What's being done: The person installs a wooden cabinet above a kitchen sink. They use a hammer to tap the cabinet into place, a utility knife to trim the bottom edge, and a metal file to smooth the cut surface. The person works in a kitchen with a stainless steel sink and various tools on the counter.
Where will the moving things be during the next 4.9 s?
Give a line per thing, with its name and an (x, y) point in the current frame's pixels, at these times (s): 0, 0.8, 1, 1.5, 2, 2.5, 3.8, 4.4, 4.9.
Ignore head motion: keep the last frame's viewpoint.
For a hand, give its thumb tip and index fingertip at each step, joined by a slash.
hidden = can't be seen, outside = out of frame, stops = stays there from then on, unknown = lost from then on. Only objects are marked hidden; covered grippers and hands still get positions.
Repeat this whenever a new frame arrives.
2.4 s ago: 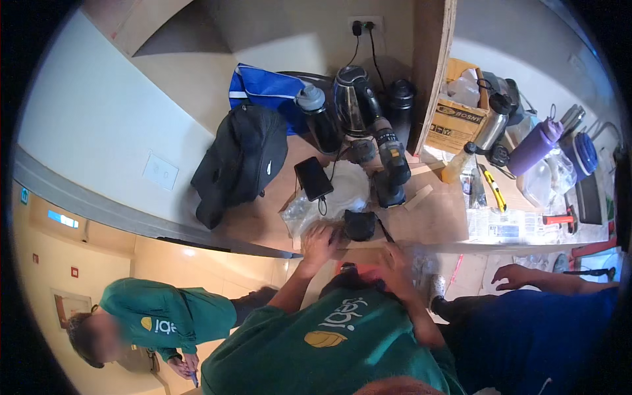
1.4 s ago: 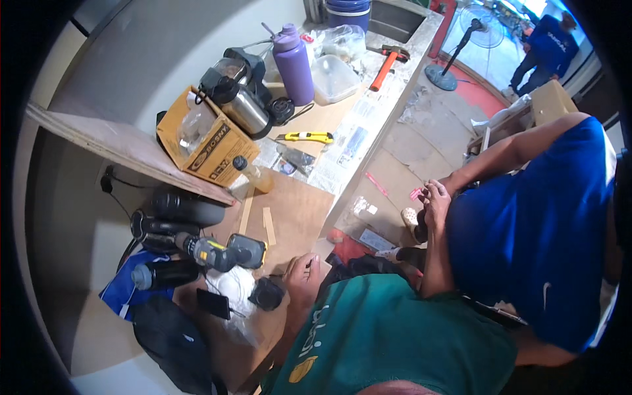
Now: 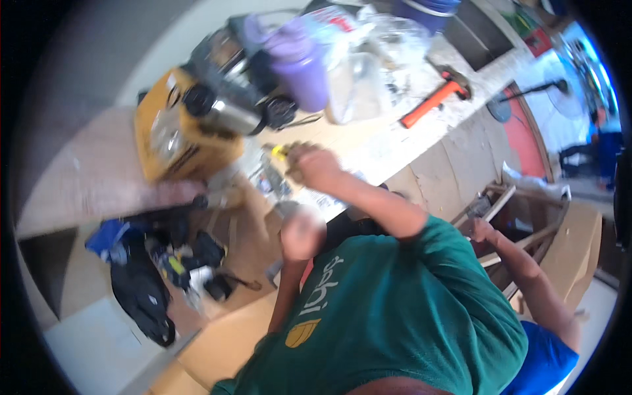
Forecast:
orange-handled claw hammer: (436, 99) (421, 94) (426, 99) (512, 54) (540, 17) (536, 4) hidden hidden hidden
yellow utility knife: (288, 153) (475, 85) (452, 78) (463, 82) (474, 86) stops
small slim metal file: hidden hidden hidden hidden hidden (524, 48) (507, 46) stops
left hand: (311, 216)/(309, 212) (411, 103)/(407, 94) (420, 102)/(415, 99) (506, 70)/(501, 61) (535, 39)/(531, 29) (527, 49)/(521, 45) (505, 42)/(502, 41) stops
right hand: (293, 170)/(297, 157) (475, 96)/(473, 90) (455, 88)/(457, 84) (512, 64)/(499, 54) (536, 17)/(531, 13) (536, 8)/(532, 1) unknown

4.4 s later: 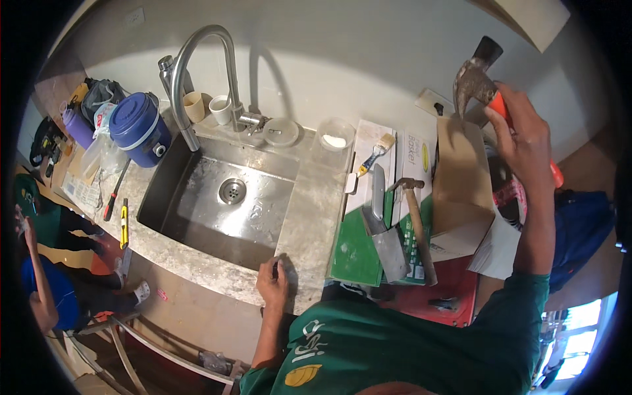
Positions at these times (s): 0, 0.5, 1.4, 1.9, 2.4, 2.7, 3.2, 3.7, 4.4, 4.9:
orange-handled claw hammer: (504, 111) (495, 130) (322, 289) (312, 301) (313, 303) (312, 304) (313, 304) (277, 294) (274, 278) (272, 281)
thin wood-coloured edging strip: hidden hidden hidden hidden hidden hidden hidden hidden (317, 98) (426, 44)
small slim metal file: (275, 270) (277, 271) hidden hidden hidden hidden hidden hidden (369, 125) (416, 92)
left hand: (280, 263)/(278, 259) (282, 265)/(280, 261) (280, 278)/(282, 285) (268, 286)/(267, 290) (269, 286)/(268, 288) (270, 288)/(269, 287) (271, 285)/(271, 285) (233, 279)/(232, 280) (236, 255)/(223, 249) (233, 261)/(217, 249)
right hand: (490, 112)/(496, 85) (485, 138)/(488, 105) (319, 293)/(309, 283) (444, 9)/(455, 5) outside outside (446, 0)/(441, 1) unknown

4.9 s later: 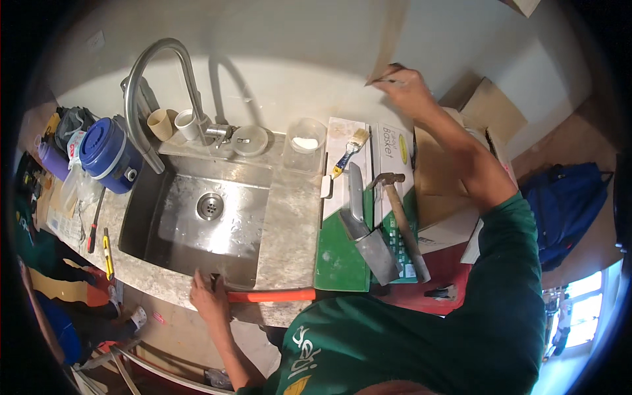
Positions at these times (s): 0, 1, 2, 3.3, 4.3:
orange-handled claw hammer: (259, 296) (332, 265) stops
thin wood-coloured edging strip: (392, 30) (452, 47) (456, 5) (445, 6) (435, 15)
left hand: (217, 280)/(199, 270) (379, 126)/(371, 91) (461, 82)/(456, 56) (445, 51)/(443, 40) (422, 54)/(430, 41)
right hand: (380, 80)/(376, 73) outside outside outside outside

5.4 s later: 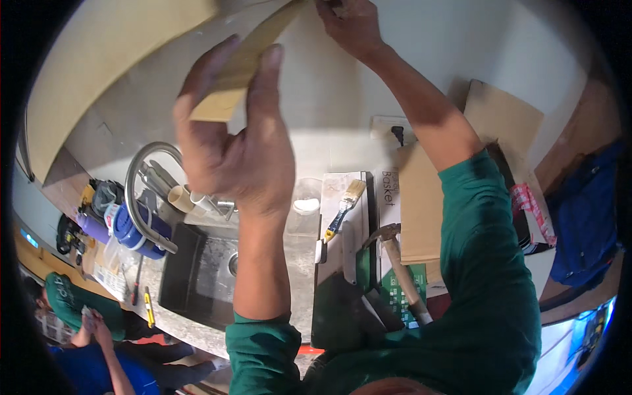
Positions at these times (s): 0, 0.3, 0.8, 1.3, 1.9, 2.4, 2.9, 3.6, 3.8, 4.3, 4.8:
thin wood-coloured edging strip: (249, 51) (236, 45) (261, 23) (219, 26) (240, 23) (246, 20) (230, 22) (231, 18) (236, 16) stops
left hand: (271, 60)/(227, 49) (264, 58)/(228, 43) (229, 42)/(188, 52) (208, 41)/(175, 58) (212, 40)/(185, 54) (217, 35)/(197, 46) (209, 37)/(189, 52) (247, 11)/(174, 33) (246, 12)/(190, 33) (232, 15)/(179, 35) (232, 19)/(184, 39)
right hand: outside outside (312, 8)/(294, 10) outside outside outside outside outside outside outside outside

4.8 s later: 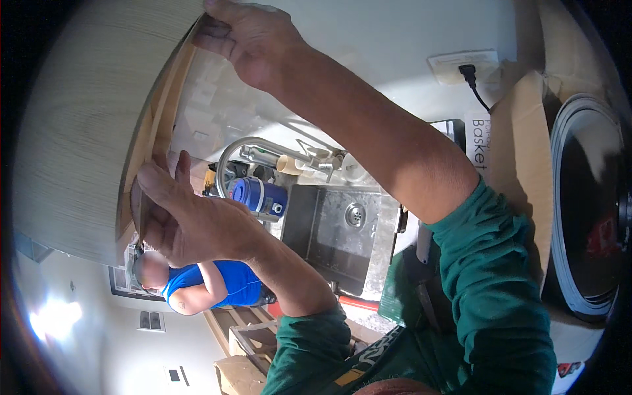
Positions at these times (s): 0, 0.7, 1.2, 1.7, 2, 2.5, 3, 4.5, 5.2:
orange-handled claw hammer: (353, 301) (353, 301) (353, 301) (353, 301) (353, 301) (353, 301) (353, 301) (335, 311) (371, 300)
thin wood-coloured edging strip: (166, 104) (160, 116) (148, 126) (138, 134) (129, 165) (129, 191) (124, 208) hidden hidden
left hand: (141, 163)/(145, 169) (134, 169)/(147, 160) (130, 170)/(140, 160) (129, 174)/(133, 168) (125, 174)/(137, 167) (130, 183)/(136, 165) (125, 192)/(134, 172) (338, 307)/(333, 307) (384, 310)/(382, 297)
right hand: outside/(203, 9) (210, 0)/(203, 9) (200, 9)/(191, 18) (192, 22)/(179, 40) (181, 46)/(157, 69) (142, 86)/(128, 112) (147, 88)/(128, 117) outside (351, 146)/(367, 116)

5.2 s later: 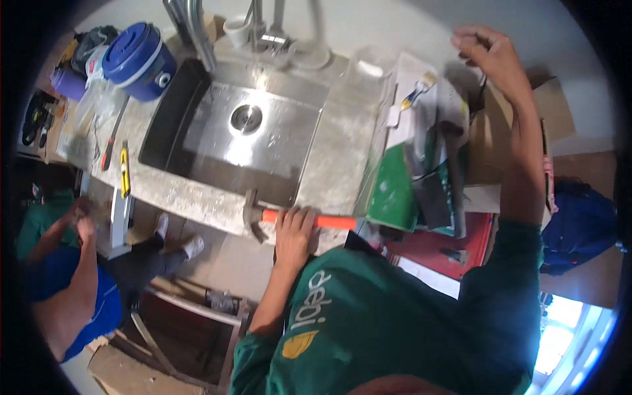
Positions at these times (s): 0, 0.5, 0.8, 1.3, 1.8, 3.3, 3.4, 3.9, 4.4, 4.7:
orange-handled claw hammer: (298, 218) (297, 217) (290, 219) (292, 219) (296, 221) (291, 216) (289, 215) (293, 222) (260, 213) (297, 255)
left hand: (314, 230)/(313, 213) (311, 228)/(307, 210) (309, 228)/(305, 211) (310, 230)/(307, 212) (313, 231)/(309, 214) (305, 225)/(302, 209) (303, 225)/(300, 209) (303, 231)/(300, 220) (277, 214)/(276, 211) (320, 254)/(329, 242)
right hand: (456, 39)/(458, 31) outside unknown

